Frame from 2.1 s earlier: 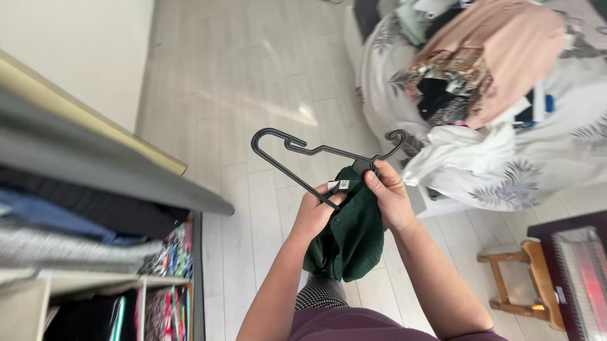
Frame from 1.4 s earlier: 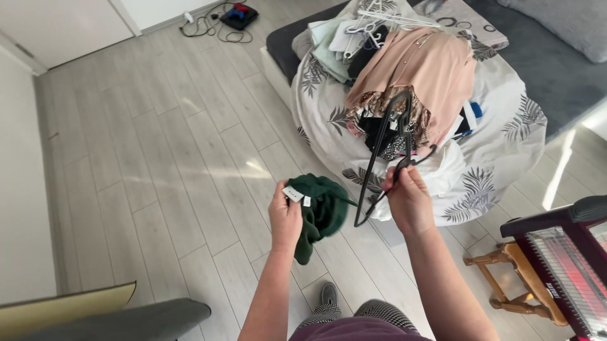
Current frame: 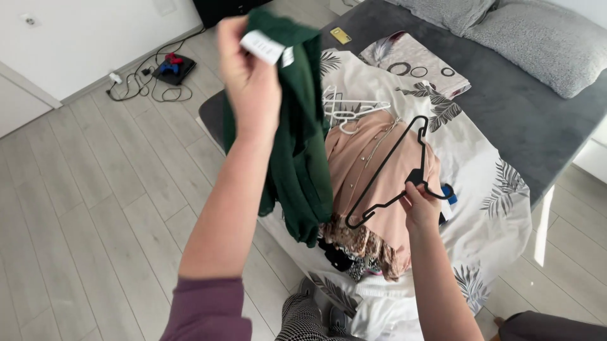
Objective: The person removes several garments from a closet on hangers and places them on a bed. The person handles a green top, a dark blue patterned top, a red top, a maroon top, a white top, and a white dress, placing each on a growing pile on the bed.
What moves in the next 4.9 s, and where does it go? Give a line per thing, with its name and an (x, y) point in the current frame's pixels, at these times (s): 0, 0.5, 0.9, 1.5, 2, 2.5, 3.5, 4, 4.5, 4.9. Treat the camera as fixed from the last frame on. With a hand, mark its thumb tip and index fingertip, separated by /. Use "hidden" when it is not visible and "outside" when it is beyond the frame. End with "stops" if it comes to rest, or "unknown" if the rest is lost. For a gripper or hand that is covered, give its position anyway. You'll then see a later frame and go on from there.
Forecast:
dark green top: (294, 133) (332, 117) (317, 119) (315, 119) (259, 35) (129, 28) (353, 125) (383, 166) (388, 173) (384, 176)
black plastic hanger: (396, 175) (390, 162) (389, 168) (391, 161) (351, 143) (334, 128) (352, 88) stops
left hand: (269, 33)/(260, 26) (368, 45)/(373, 28) (326, 126)/(328, 120) (312, 114)/(303, 108) outside outside (265, 88)/(253, 83) (368, 217)/(367, 189) (361, 225)/(364, 208) (308, 214)/(311, 205)
right hand: (408, 184)/(418, 191) (396, 165)/(404, 169) (395, 164)/(402, 169) (397, 159)/(403, 163) (358, 139)/(364, 140) (335, 125)/(342, 128) (407, 129)/(423, 109) (386, 147)/(401, 132) (388, 165)/(400, 147) (389, 155)/(401, 142)

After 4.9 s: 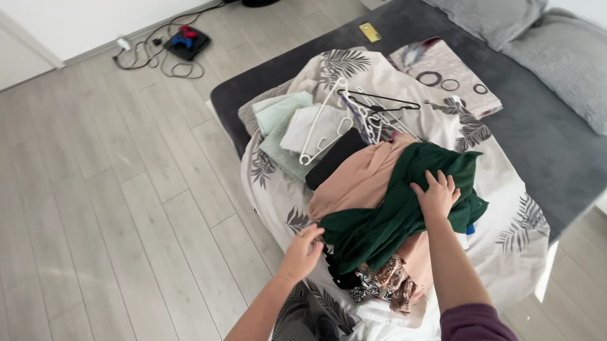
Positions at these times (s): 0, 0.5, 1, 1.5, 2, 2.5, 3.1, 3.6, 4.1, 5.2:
dark green top: (403, 204) outside stops
left hand: (322, 243)/(325, 232) (253, 308)/(247, 289) outside outside outside unknown
right hand: (412, 183)/(426, 171) (364, 232)/(361, 222) (285, 297)/(274, 294) outside outside outside unknown

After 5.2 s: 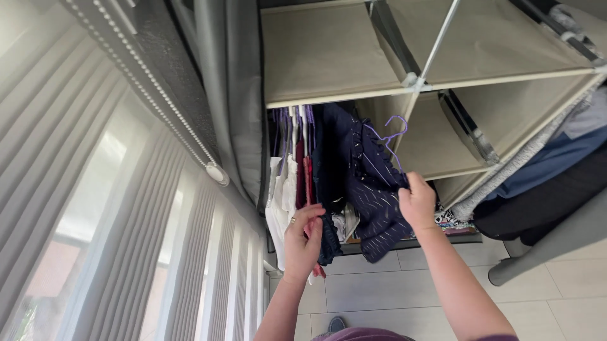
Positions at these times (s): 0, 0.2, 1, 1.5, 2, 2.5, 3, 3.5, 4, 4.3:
navy top with gold dashes: (377, 189) (395, 213) (503, 330) outside outside outside outside outside hidden hidden
purple wire hanger: (384, 152) (413, 166) outside outside outside hidden hidden hidden hidden hidden
left hand: (318, 219)/(325, 213) (348, 202)/(349, 193) (472, 256)/(488, 252) outside outside outside outside unknown
right hand: (404, 187)/(402, 183) (441, 204)/(435, 196) outside outside outside unknown

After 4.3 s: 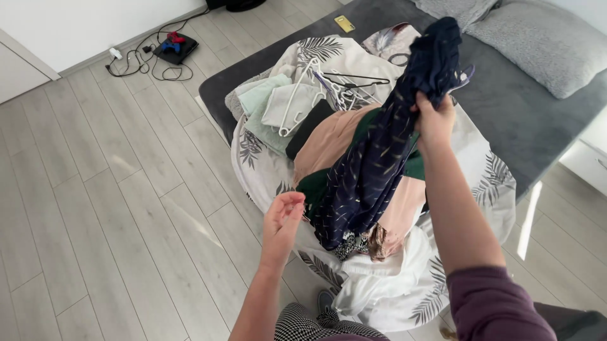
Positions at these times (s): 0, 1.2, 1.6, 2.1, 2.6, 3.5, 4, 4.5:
navy top with gold dashes: (384, 147) (377, 159) (377, 159) (377, 159) (377, 159) (377, 159) (377, 159) hidden
purple wire hanger: (457, 81) (340, 98) (332, 93) (332, 104) (332, 104) (332, 104) hidden hidden
left hand: (301, 203)/(303, 196) (254, 166)/(257, 162) (263, 161)/(265, 156) (262, 173)/(264, 167) (252, 210)/(252, 196) outside outside outside
right hand: (417, 93)/(423, 96) (345, 117)/(339, 111) (339, 130)/(339, 116) (339, 145)/(340, 130) (337, 174)/(340, 153) (261, 244)/(246, 231) outside outside

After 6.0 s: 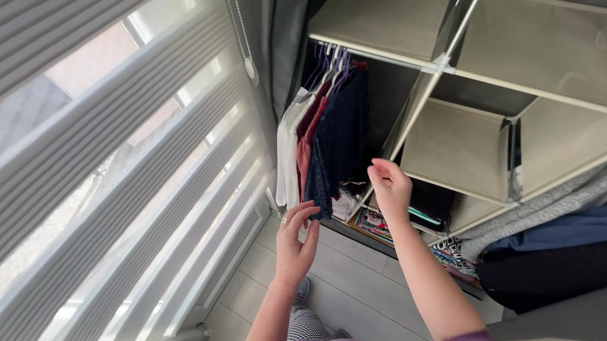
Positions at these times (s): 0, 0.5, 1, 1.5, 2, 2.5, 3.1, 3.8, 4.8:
dark blue dotted blouse: (340, 137) (337, 152) (347, 137) (359, 165) (376, 220) (415, 333) outside outside hidden
purple wire hanger: (341, 71) (345, 77) (357, 65) (368, 103) (376, 151) (458, 318) outside hidden hidden
left hand: (315, 221)/(320, 211) (288, 158)/(295, 153) (285, 137)/(292, 133) (302, 138)/(309, 133) (357, 162)/(353, 129) (399, 234)/(408, 241) outside outside unknown
right hand: (371, 169)/(371, 162) (329, 123)/(333, 125) (361, 95)/(362, 101) (375, 144)/(376, 144) (411, 236)/(406, 222) outside outside outside outside

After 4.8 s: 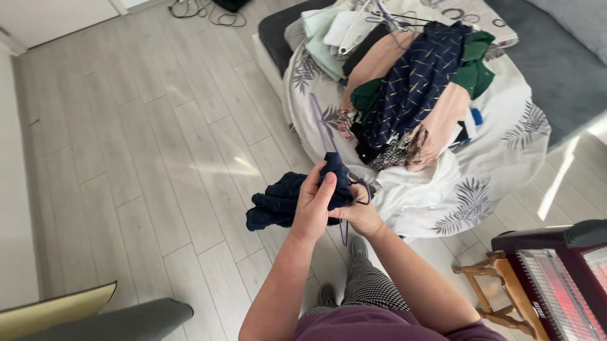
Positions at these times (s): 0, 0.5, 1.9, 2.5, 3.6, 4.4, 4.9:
dark blue dotted blouse: (294, 197) (384, 112) (439, 75) (439, 75) hidden hidden hidden
purple wire hanger: (337, 170) (405, 17) (427, 34) (427, 21) hidden hidden hidden
left hand: (328, 171)/(336, 172) (334, 107)/(337, 95) (306, 79)/(316, 80) (274, 117)/(281, 114) outside outside outside
right hand: (323, 213)/(329, 180) (403, 71)/(402, 57) (400, 46)/(403, 43) (362, 53)/(362, 43) (244, 231)/(235, 233) outside outside

